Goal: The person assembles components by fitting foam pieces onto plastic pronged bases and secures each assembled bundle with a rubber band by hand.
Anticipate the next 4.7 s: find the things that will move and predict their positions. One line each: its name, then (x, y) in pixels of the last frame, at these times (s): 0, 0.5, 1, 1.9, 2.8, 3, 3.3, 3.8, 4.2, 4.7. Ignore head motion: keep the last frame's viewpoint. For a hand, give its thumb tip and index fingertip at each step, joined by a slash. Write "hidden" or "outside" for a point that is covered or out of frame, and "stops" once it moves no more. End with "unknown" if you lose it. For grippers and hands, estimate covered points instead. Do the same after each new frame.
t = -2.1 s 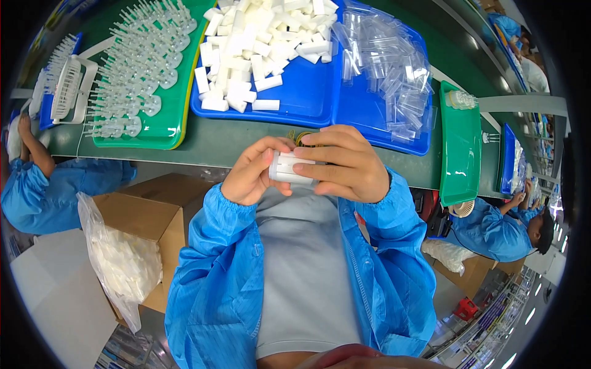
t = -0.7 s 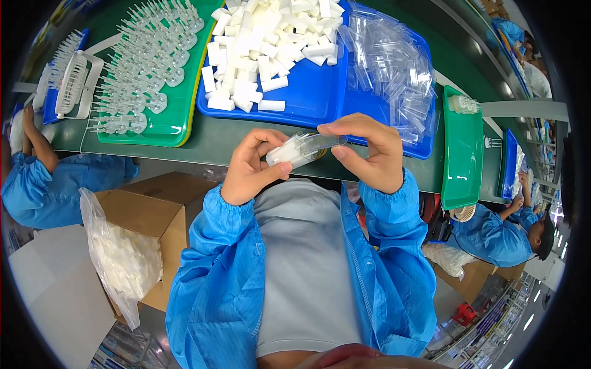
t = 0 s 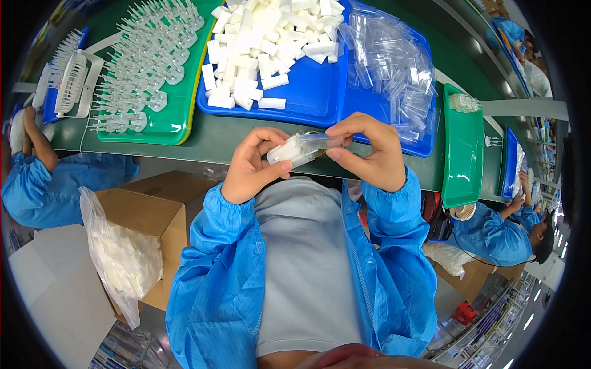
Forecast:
pronged base filled with white foam: (290, 152) (293, 153) (295, 155) (294, 159) (279, 164) (284, 168) (295, 164) (255, 141) (258, 146) (275, 151)
clear plastic sleeve: (320, 142) (315, 145) (315, 146) (313, 152) (278, 161) (283, 165) (295, 163) (255, 142) (258, 148) (275, 154)
yellow rubber band: hidden hidden hidden hidden hidden hidden hidden hidden (332, 134) (342, 121)
left hand: (291, 166)/(284, 141) (294, 167)/(288, 143) (299, 168)/(294, 147) (299, 159)/(294, 151) (239, 153)/(272, 144) (253, 155)/(281, 150) (262, 151)/(285, 138) (258, 153)/(267, 115) (283, 162)/(279, 135) (296, 170)/(294, 141)
right hand: (331, 152)/(331, 133) (324, 154)/(330, 136) (322, 157)/(324, 131) (331, 155)/(333, 138) (313, 167)/(306, 149) (307, 166)/(300, 148) (327, 161)/(324, 143) (313, 161)/(316, 153) (333, 145)/(335, 145) (359, 128)/(349, 114)

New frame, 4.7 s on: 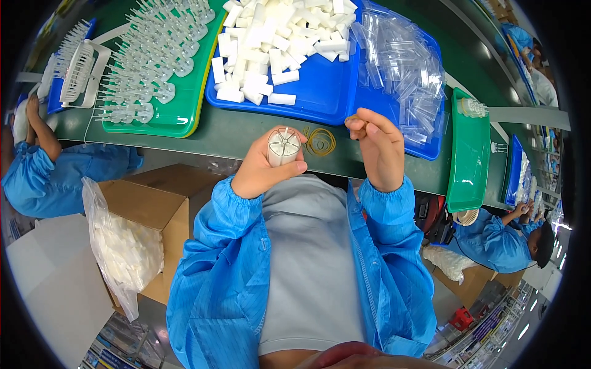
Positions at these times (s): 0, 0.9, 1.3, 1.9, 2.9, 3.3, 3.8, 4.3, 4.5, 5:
pronged base filled with white foam: (284, 148) (300, 167) (256, 136) (302, 161) (284, 143) (292, 139) (288, 138) (294, 133) (296, 136) (391, 149)
clear plastic sleeve: (284, 150) (300, 167) (256, 138) (302, 161) (284, 143) (292, 140) (288, 139) (294, 134) (296, 137) (391, 149)
yellow rubber band: (352, 120) (302, 167) (302, 164) (303, 161) (287, 137) (294, 136) (290, 129) (297, 134) (298, 137) hidden
left hand: (304, 167)/(303, 138) (321, 176)/(310, 115) (274, 147)/(281, 121) (312, 167)/(289, 98) (269, 121)/(308, 136) (272, 120)/(308, 129) (270, 117)/(309, 122) (282, 120)/(309, 120) (282, 123)/(306, 119) (326, 172)/(320, 116)
right hand: (369, 127)/(360, 113) (303, 182)/(289, 157) (328, 178)/(342, 177) (307, 189)/(291, 149) (295, 173)/(294, 114) (297, 164)/(298, 115) (299, 168)/(302, 111) (310, 155)/(297, 113) (306, 160)/(308, 117) (384, 166)/(406, 135)

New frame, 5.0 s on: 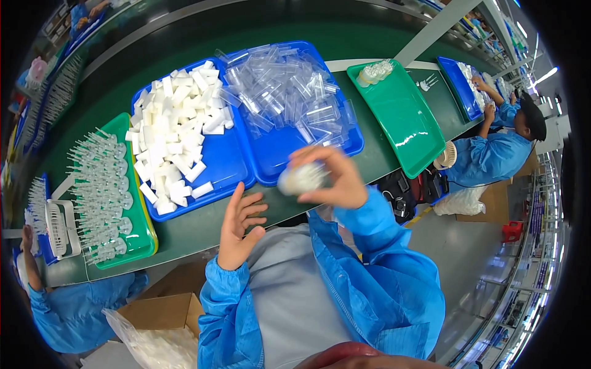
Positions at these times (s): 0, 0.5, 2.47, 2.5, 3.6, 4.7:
pronged base filled with white foam: (301, 179) (405, 76) hidden hidden hidden hidden
clear plastic sleeve: (301, 179) (405, 76) hidden hidden hidden hidden
clear plastic pronged base: (125, 200) (125, 200) (133, 220) (133, 220) (198, 210) (211, 212)
white foam piece: (195, 172) (195, 172) (209, 173) (207, 174) (224, 194) (217, 221)
left hand: (263, 228)/(238, 185) (237, 221)/(232, 211) (145, 226)/(125, 214) (145, 227)/(126, 212) (197, 224)/(190, 196) (218, 223)/(204, 199)
right hand: (305, 195)/(305, 158) (397, 77)/(406, 67) (220, 169)/(210, 166) (221, 168)/(210, 166) (248, 190)/(228, 183) (245, 214)/(222, 215)

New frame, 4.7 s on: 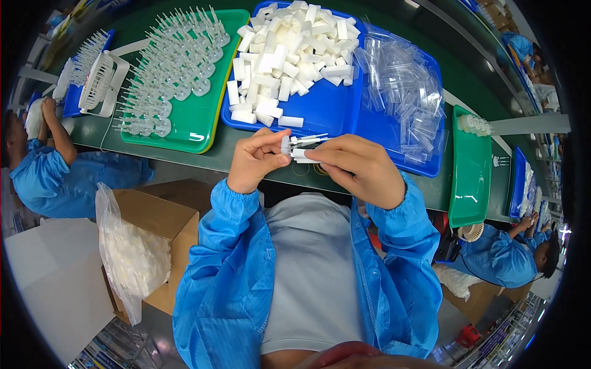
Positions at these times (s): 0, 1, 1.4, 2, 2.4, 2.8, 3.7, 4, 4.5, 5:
clear plastic pronged base: (293, 146) (272, 140) (276, 140) (279, 142) (280, 144) (286, 149) (289, 157) (290, 160) (279, 155) (275, 152)
white foam piece: (307, 157) (281, 149) (285, 149) (289, 148) (291, 149) (296, 158) (301, 168) (304, 173) (290, 169) (288, 162)
white foam piece: (291, 122) (296, 120) (325, 117) (337, 131) (333, 138) (326, 146) (314, 158) (302, 162) (288, 157) (284, 156)
left hand: (289, 159)/(289, 130) (258, 148)/(261, 124) (265, 150)/(263, 125) (271, 152)/(268, 134) (272, 153)/(267, 136) (280, 160)/(274, 144) (282, 164)/(279, 149) (286, 166)/(284, 151) (270, 162)/(273, 139) (269, 165)/(267, 142)
right hand: (330, 167)/(313, 155) (310, 122)/(308, 116) (334, 123)/(336, 117) (347, 139)/(337, 127) (344, 148)/(331, 133) (341, 152)/(325, 142) (330, 165)/(314, 154) (321, 168)/(303, 156) (321, 136)/(314, 120) (283, 123)/(282, 109)

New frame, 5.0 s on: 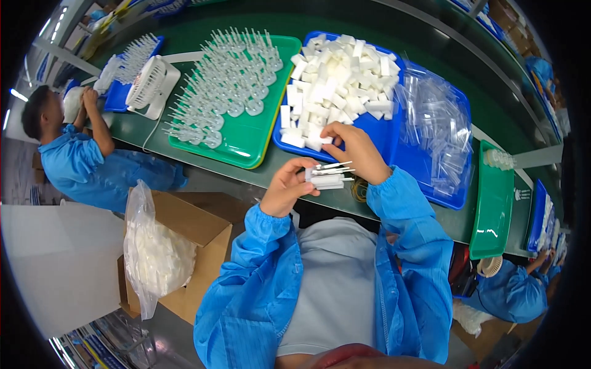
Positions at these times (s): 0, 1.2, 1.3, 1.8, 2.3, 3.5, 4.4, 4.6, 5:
clear plastic pronged base: (318, 174) (319, 170) (319, 170) (320, 172) (322, 172) (325, 173) (328, 188) (330, 186) (328, 176)
white foam piece: (320, 139) (354, 155) (352, 155) (357, 157) (353, 157) (366, 169) (340, 187) (341, 187) (334, 178)
left hand: (311, 186)/(311, 165) (312, 180)/(312, 161) (311, 180)/(312, 161) (309, 176)/(313, 159) (311, 178)/(316, 157) (318, 182)/(320, 160) (325, 199)/(332, 175) (327, 195)/(335, 169) (316, 184)/(324, 161)
right hand: (327, 149)/(327, 135) (364, 159)/(359, 153) (363, 159)/(358, 153) (361, 171)/(361, 155) (357, 167)/(360, 156) (382, 179)/(374, 166) (363, 193)/(349, 184) (360, 192)/(350, 176) (386, 112)/(383, 98)

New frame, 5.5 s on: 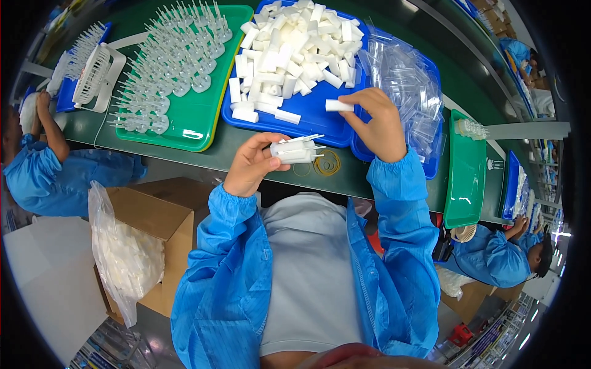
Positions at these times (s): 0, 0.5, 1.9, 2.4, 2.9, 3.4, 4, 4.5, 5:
white foam piece: (339, 105) (344, 141) (303, 151) (292, 148) (291, 148) (289, 147) (290, 148) (293, 153) (300, 156)
white foam piece: (331, 78) (331, 78) (331, 78) (328, 93) (321, 111) (323, 130) (331, 135) (336, 136) (352, 131)
left hand: (278, 161)/(280, 137) (284, 167)/(284, 141) (290, 173)/(294, 142) (273, 154)/(281, 139) (269, 151)/(278, 140) (269, 149)/(278, 138) (269, 148)/(278, 138) (276, 162)/(279, 133) (282, 168)/(282, 139)
right hand: (349, 111)/(348, 101) (350, 141)/(352, 134) (337, 103)/(332, 87) (338, 98)/(339, 92) (321, 119)/(327, 107) (334, 123)/(328, 121) (334, 150)/(327, 130) (350, 150)/(341, 134) (361, 140)/(358, 129)

